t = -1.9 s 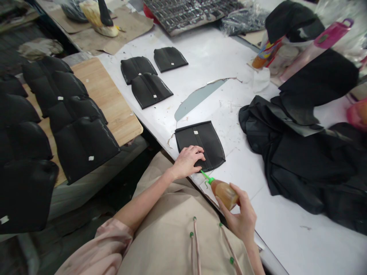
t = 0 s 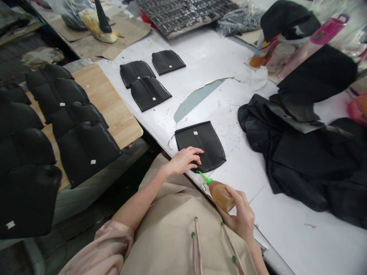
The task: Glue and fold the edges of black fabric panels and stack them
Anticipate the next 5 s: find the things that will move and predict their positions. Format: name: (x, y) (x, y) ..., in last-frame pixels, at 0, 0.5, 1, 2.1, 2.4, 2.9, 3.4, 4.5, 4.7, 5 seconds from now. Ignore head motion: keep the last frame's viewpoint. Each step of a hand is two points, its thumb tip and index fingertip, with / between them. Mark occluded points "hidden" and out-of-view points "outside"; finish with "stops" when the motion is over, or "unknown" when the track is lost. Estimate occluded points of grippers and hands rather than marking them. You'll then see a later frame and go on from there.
glue bottle with green nozzle: (221, 196) (225, 196) (231, 195) (258, 203) (259, 204) (254, 200) (256, 198) (251, 197) stops
black fabric panel with white sticker: (201, 147) (201, 146) (201, 147) (210, 148) (208, 149) (208, 149) (208, 149) (205, 152) stops
left hand: (197, 166)/(199, 166) (196, 166)/(200, 166) (197, 166)/(200, 166) (218, 170)/(219, 169) (222, 168)/(221, 168) (221, 168)/(221, 167) (222, 167)/(221, 166) (224, 164)/(222, 164) stops
right hand: (219, 201)/(226, 186) (222, 200)/(231, 187) (228, 197)/(239, 186) (258, 204)/(266, 196) (255, 206)/(269, 198) (250, 203)/(264, 195) (252, 202)/(266, 193) (245, 199)/(261, 192) (243, 200)/(260, 193) (242, 201)/(258, 193)

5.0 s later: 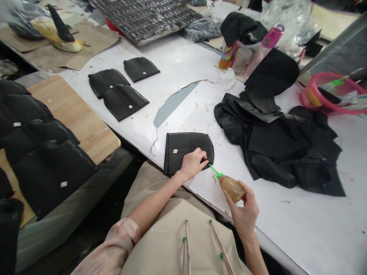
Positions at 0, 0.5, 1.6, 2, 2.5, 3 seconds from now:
glue bottle with green nozzle: (231, 188) (225, 190) (214, 190) (206, 190) (198, 189) (189, 189)
left hand: (207, 162)/(205, 161) (207, 162)/(205, 160) (170, 158)/(170, 155) (168, 161)/(165, 162) stops
right hand: (226, 192)/(238, 182) (221, 194)/(233, 183) (210, 195)/(219, 182) (202, 194)/(211, 180) (195, 194)/(202, 179) (186, 193)/(192, 178)

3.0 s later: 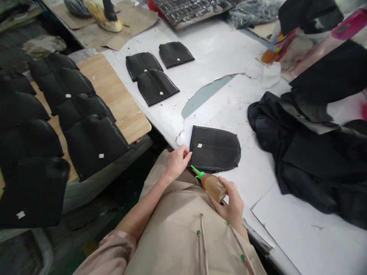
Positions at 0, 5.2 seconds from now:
black fabric panel with white sticker: (214, 149) (192, 68)
left hand: (190, 153)/(188, 156) (199, 76)/(193, 71)

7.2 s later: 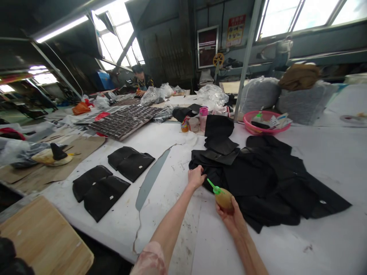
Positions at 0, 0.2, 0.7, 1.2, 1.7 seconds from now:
glue bottle with green nozzle: (224, 200) (226, 201) (226, 202) (217, 204) (215, 199)
black fabric panel: (205, 176) (208, 181) (148, 203) (164, 233) (163, 236)
left hand: (205, 175)/(203, 173) (204, 178)/(200, 177) (154, 227)/(159, 224) outside/(172, 252) (174, 270)/(172, 258)
right hand: (230, 197)/(223, 195) (233, 198)/(225, 195) (233, 199)/(225, 196) (222, 200)/(216, 196) (218, 193)/(213, 191)

